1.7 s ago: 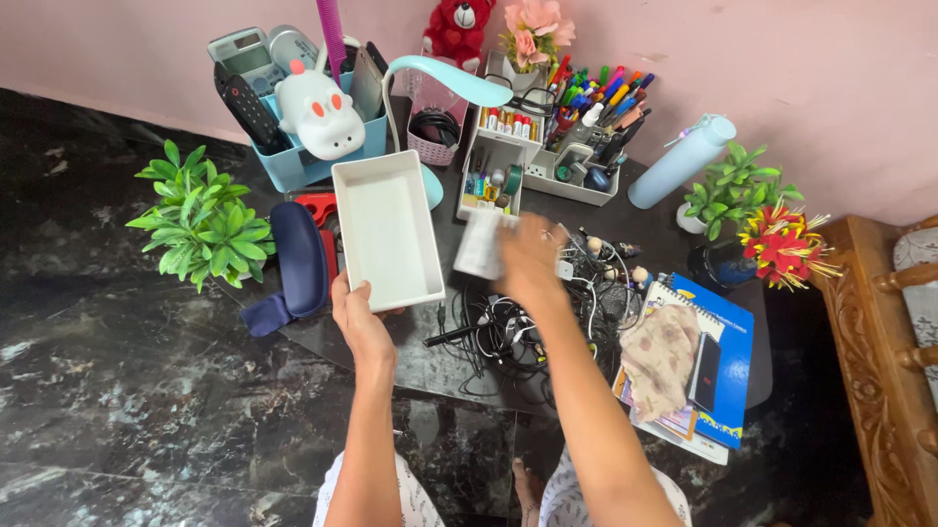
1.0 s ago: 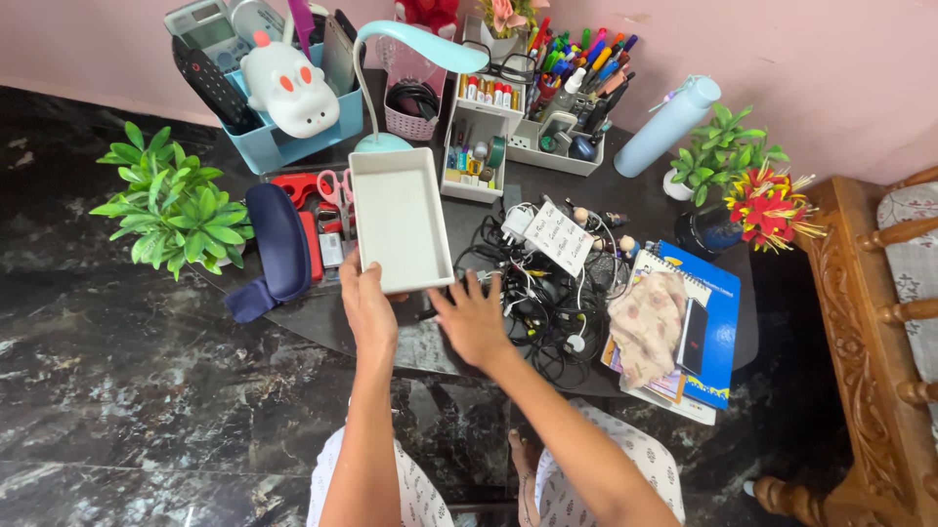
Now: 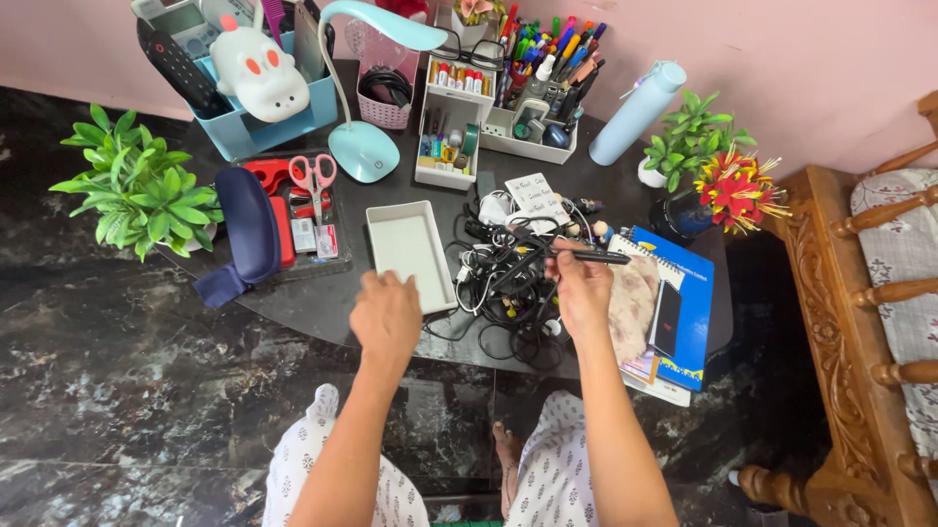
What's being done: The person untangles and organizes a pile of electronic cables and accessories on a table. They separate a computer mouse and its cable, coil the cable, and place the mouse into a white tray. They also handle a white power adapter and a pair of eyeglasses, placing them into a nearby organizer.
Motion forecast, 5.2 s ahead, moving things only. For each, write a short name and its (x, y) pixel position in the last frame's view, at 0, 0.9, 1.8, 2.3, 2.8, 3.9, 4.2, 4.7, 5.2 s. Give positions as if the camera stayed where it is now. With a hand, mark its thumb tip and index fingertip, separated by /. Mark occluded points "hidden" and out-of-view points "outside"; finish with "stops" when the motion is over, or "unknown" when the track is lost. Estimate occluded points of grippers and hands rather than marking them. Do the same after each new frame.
black neckband earphones: (589, 256) (481, 277) (510, 277) (599, 305) (610, 328) (407, 249) (389, 243) (559, 321) (504, 327)
left hand: (413, 279)/(390, 285) (412, 243)/(431, 239) (486, 268)/(489, 236) (502, 288)/(492, 253) (515, 374)/(499, 379) (423, 257)/(435, 243) (388, 249)/(387, 234) (527, 329)/(490, 352) (496, 316)/(473, 319)
right hand: (562, 255)/(557, 245) (521, 272)/(516, 266) (499, 319)/(498, 250) (634, 266)/(594, 241) (674, 255)/(611, 241) (469, 390)/(456, 372) (536, 345)/(522, 342) (588, 308)/(583, 298) (515, 329)/(519, 322)

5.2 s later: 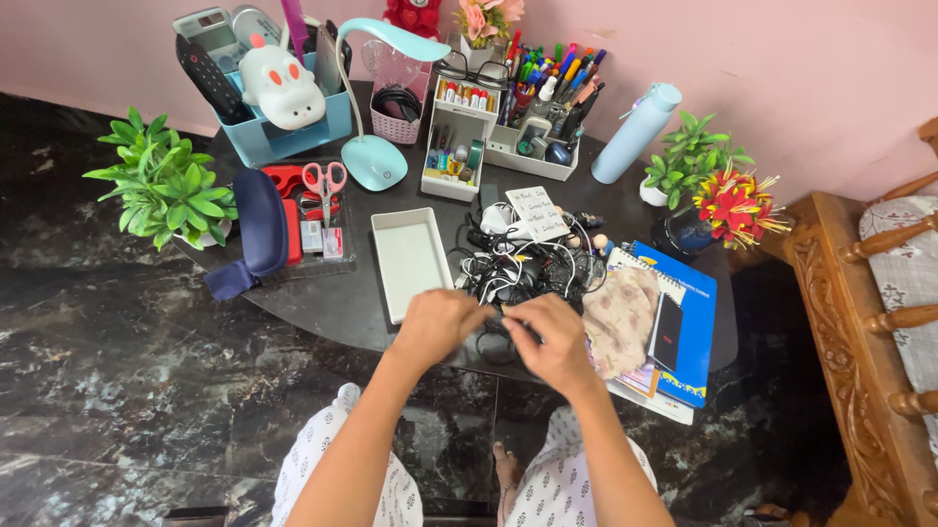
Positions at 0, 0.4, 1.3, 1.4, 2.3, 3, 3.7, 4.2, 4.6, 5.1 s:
black neckband earphones: (495, 312) (497, 284) (499, 234) (493, 238) (513, 235) (495, 218) outside (416, 6) (412, 25) (384, 43)
left hand: (491, 310)/(470, 314) (481, 274)/(481, 291) (476, 267)/(483, 243) (483, 265)/(488, 241) (475, 272)/(490, 220) (472, 234)/(456, 191) (450, 196)/(428, 170) stops
right hand: (508, 320)/(512, 312) (522, 296)/(517, 286) (493, 280)/(497, 255) (495, 279)/(497, 260) (494, 270)/(497, 260) (487, 227)/(491, 211) outside (411, 31)/(421, 17) (411, 53)/(411, 30) (413, 45)/(411, 42)

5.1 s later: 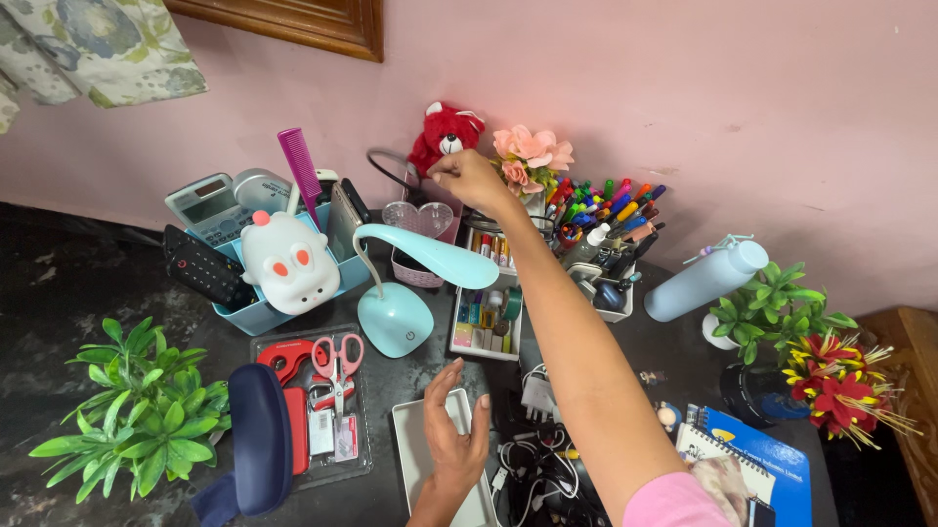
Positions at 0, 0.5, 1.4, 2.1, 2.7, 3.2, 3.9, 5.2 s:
white rectangular tray: (428, 461) (428, 461) (428, 461) (428, 461) (450, 464) (444, 461) (457, 508) outside
white handwritten card: (581, 384) (581, 384) (581, 384) (589, 378) (595, 391) (697, 446) (663, 496) outside
black neckband earphones: (403, 176) (417, 177) (435, 177) (435, 177) (435, 177) (435, 177) hidden hidden
left hand: (482, 396)/(453, 373) (480, 396)/(452, 374) (459, 406)/(429, 385) (441, 432)/(431, 423) (464, 466)/(448, 442) (437, 497)/(407, 461) (447, 520)/(436, 491) outside/(562, 472)
right hand: (436, 181)/(434, 175) (430, 170)/(428, 166) (494, 191)/(490, 177) (595, 448)/(591, 429) (619, 448)/(613, 431) (737, 492)/(744, 481) outside (564, 462)/(594, 447)

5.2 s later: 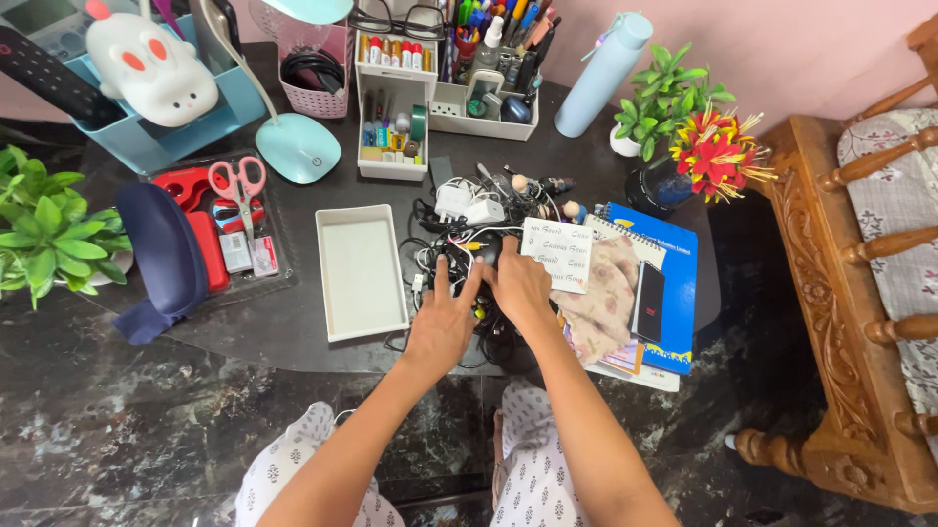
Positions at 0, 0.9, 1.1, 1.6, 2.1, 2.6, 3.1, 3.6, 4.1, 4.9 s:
black wired computer mouse: (488, 255) (499, 254) (515, 259) (645, 205) (467, 238) (305, 234) (421, 286) (307, 244) (166, 272) (426, 305)
left hand: (469, 323)/(474, 262) (482, 307)/(454, 269) (482, 303)/(450, 257) (479, 274)/(467, 239) (480, 262)/(464, 232) (254, 241)/(326, 223) (405, 284)/(431, 254) (261, 250)/(319, 227) (118, 302)/(191, 256) (390, 287)/(451, 281)
right hand: (483, 267)/(508, 251) (516, 254)/(517, 208) (531, 277)/(525, 217) (675, 243)/(664, 203) (488, 274)/(499, 211) (495, 264)/(489, 243) (530, 235)/(525, 216) (515, 266)/(508, 234) (594, 218)/(599, 207) (476, 317)/(484, 314)

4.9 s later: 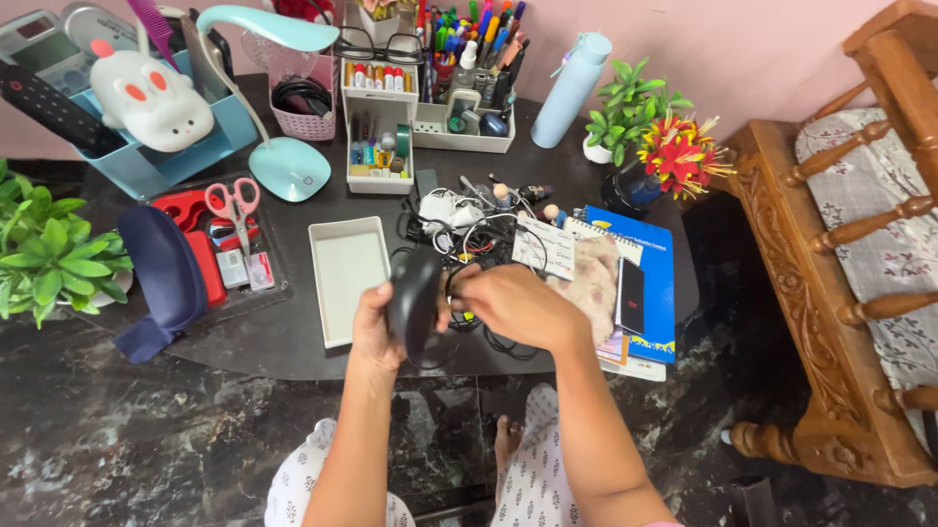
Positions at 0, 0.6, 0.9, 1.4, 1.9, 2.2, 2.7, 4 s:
black wired computer mouse: (415, 300) (307, 289) (401, 297) (407, 282) (221, 302) (93, 334) (78, 351) (269, 277)
left hand: (381, 284)/(437, 278) (270, 291)/(322, 264) (379, 290)/(422, 262) (384, 282)/(416, 261) (160, 335)/(243, 304) (33, 389)/(134, 337) (31, 411)/(123, 350) (231, 273)/(268, 251)
right hand: (461, 306)/(469, 304) (516, 240)/(521, 234) (500, 243)/(494, 233) (448, 271)/(458, 259) (481, 283)/(490, 250) (496, 292)/(505, 239) (449, 290)/(448, 239) (494, 258)/(494, 253)

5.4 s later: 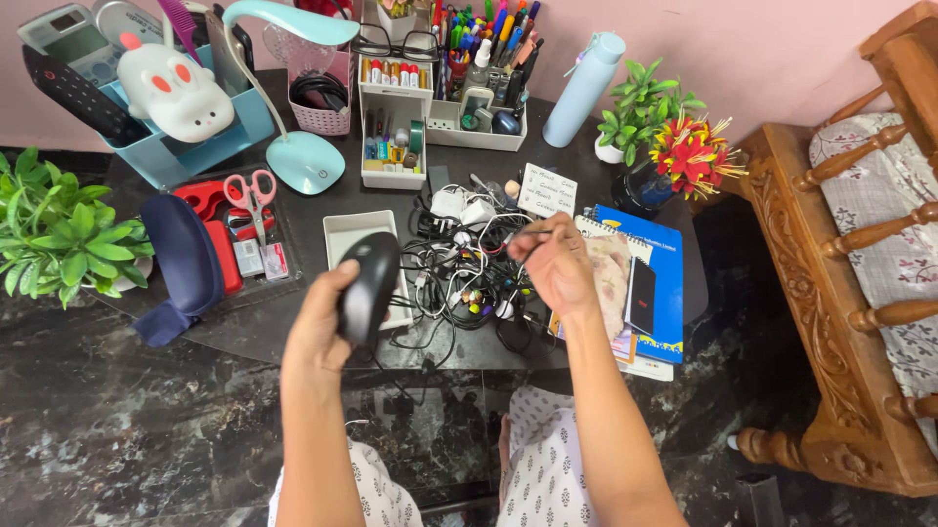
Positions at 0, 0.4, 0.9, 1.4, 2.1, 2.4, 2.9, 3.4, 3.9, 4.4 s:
black wired computer mouse: (368, 287) (406, 289) (423, 298) (419, 311) (426, 265) (374, 238) (475, 290) (490, 349) (410, 251) (437, 282)
left hand: (352, 265)/(373, 264) (394, 263)/(411, 269) (413, 274)/(437, 274) (413, 289)/(425, 296) (418, 269)/(386, 237) (355, 259)/(354, 248) (482, 316)/(461, 262) (471, 358)/(478, 304) (378, 272)/(376, 243) (459, 307)/(430, 257)
right hand: (553, 232)/(542, 238) (594, 231)/(584, 233) (472, 269)/(463, 235) (453, 332)/(446, 321) (472, 320)/(468, 304) (497, 276)/(495, 272) (493, 313)/(492, 306) (517, 326)/(537, 295) (445, 332)/(447, 324) (498, 327)/(498, 317)

